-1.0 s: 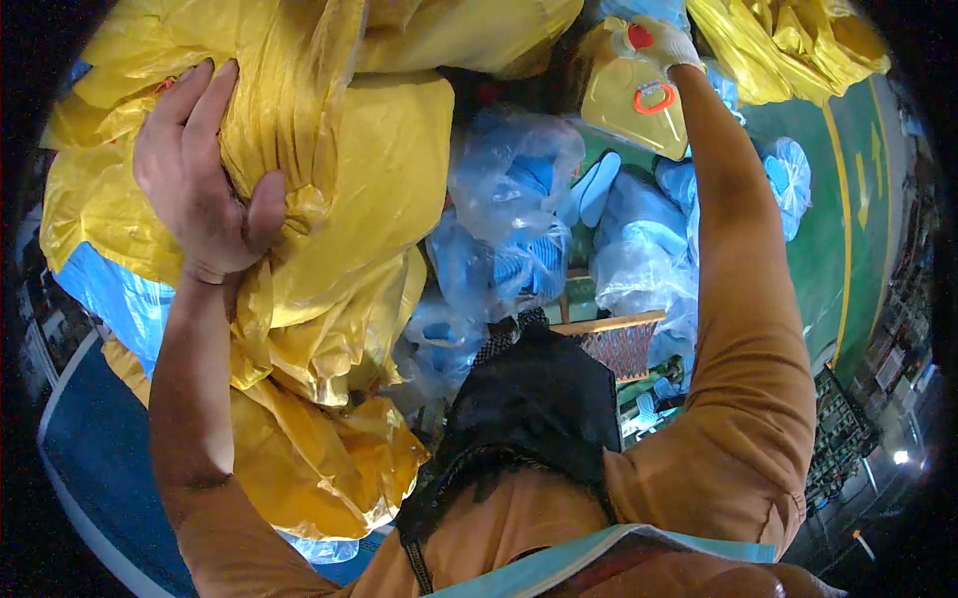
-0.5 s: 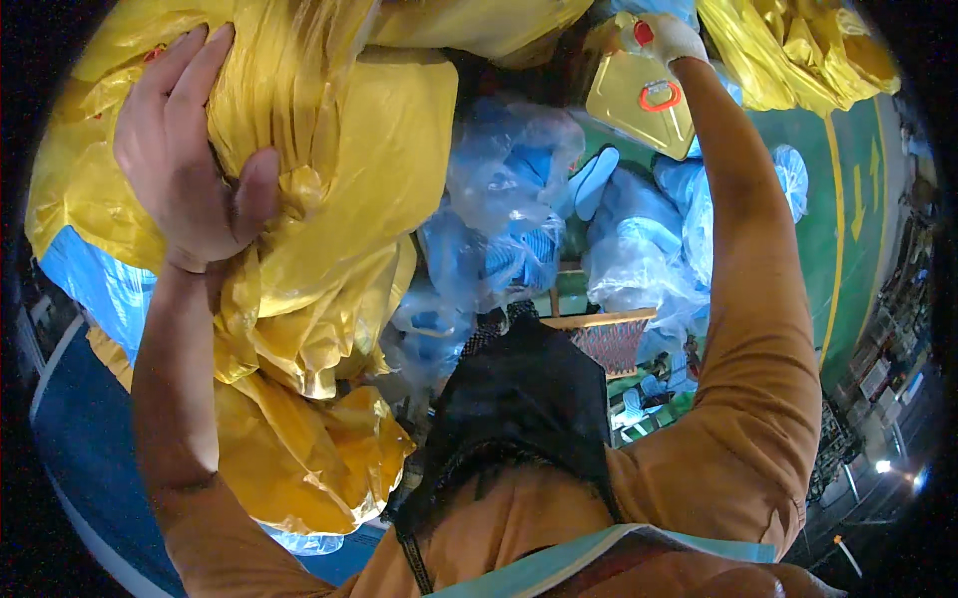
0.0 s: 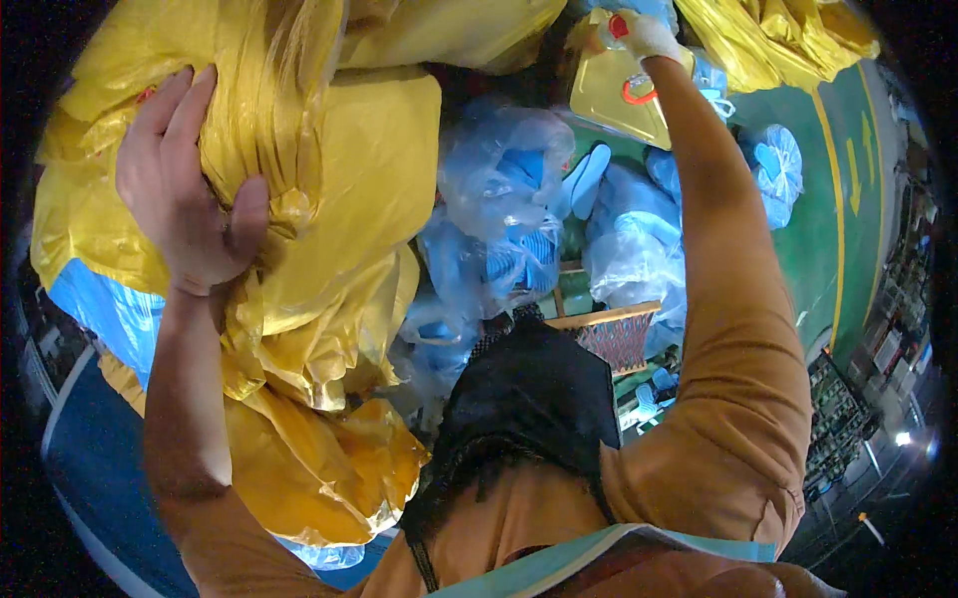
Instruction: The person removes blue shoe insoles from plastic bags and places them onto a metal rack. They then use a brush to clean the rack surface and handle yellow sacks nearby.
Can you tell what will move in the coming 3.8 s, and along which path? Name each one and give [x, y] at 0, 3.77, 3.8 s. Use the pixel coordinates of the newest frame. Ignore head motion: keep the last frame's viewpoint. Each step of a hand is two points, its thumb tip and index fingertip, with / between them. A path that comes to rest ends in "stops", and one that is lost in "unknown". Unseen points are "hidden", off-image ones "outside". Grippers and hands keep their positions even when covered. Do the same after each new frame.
left hand: [256, 149]/[207, 61] [242, 145]/[196, 50] [237, 152]/[191, 59]

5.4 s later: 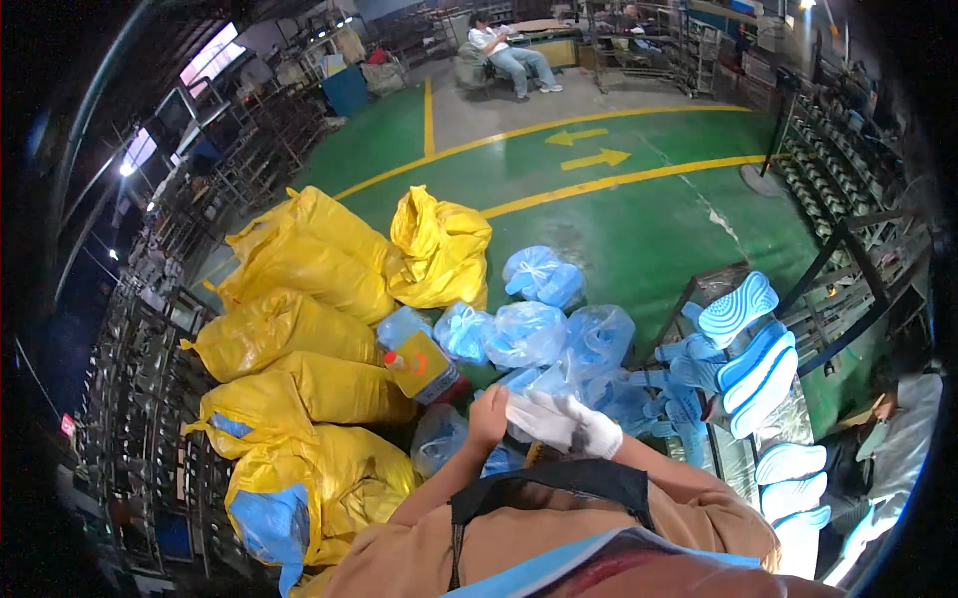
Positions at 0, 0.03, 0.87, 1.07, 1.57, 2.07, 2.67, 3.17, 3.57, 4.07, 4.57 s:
white glove: [561, 422] [562, 420] [502, 381] [544, 422] [657, 464] hidden hidden hidden hidden hidden hidden
left hand: [504, 388]/[505, 396] [507, 386]/[507, 393] [498, 371]/[499, 369] [544, 426]/[548, 420] [472, 418]/[477, 447] [455, 473]/[457, 485] [458, 470]/[467, 474] [461, 481]/[469, 480] [459, 503]/[464, 497] [480, 483]/[476, 480] [474, 398]/[474, 397]
right hand: [564, 389]/[523, 393] [577, 388]/[528, 391] [577, 434]/[570, 419] [552, 436]/[554, 427] [666, 469]/[668, 474] [662, 538]/[665, 535] [693, 468]/[693, 467] [716, 417]/[716, 416] [732, 389]/[731, 389] [732, 378]/[732, 378] [642, 418]/[642, 419]

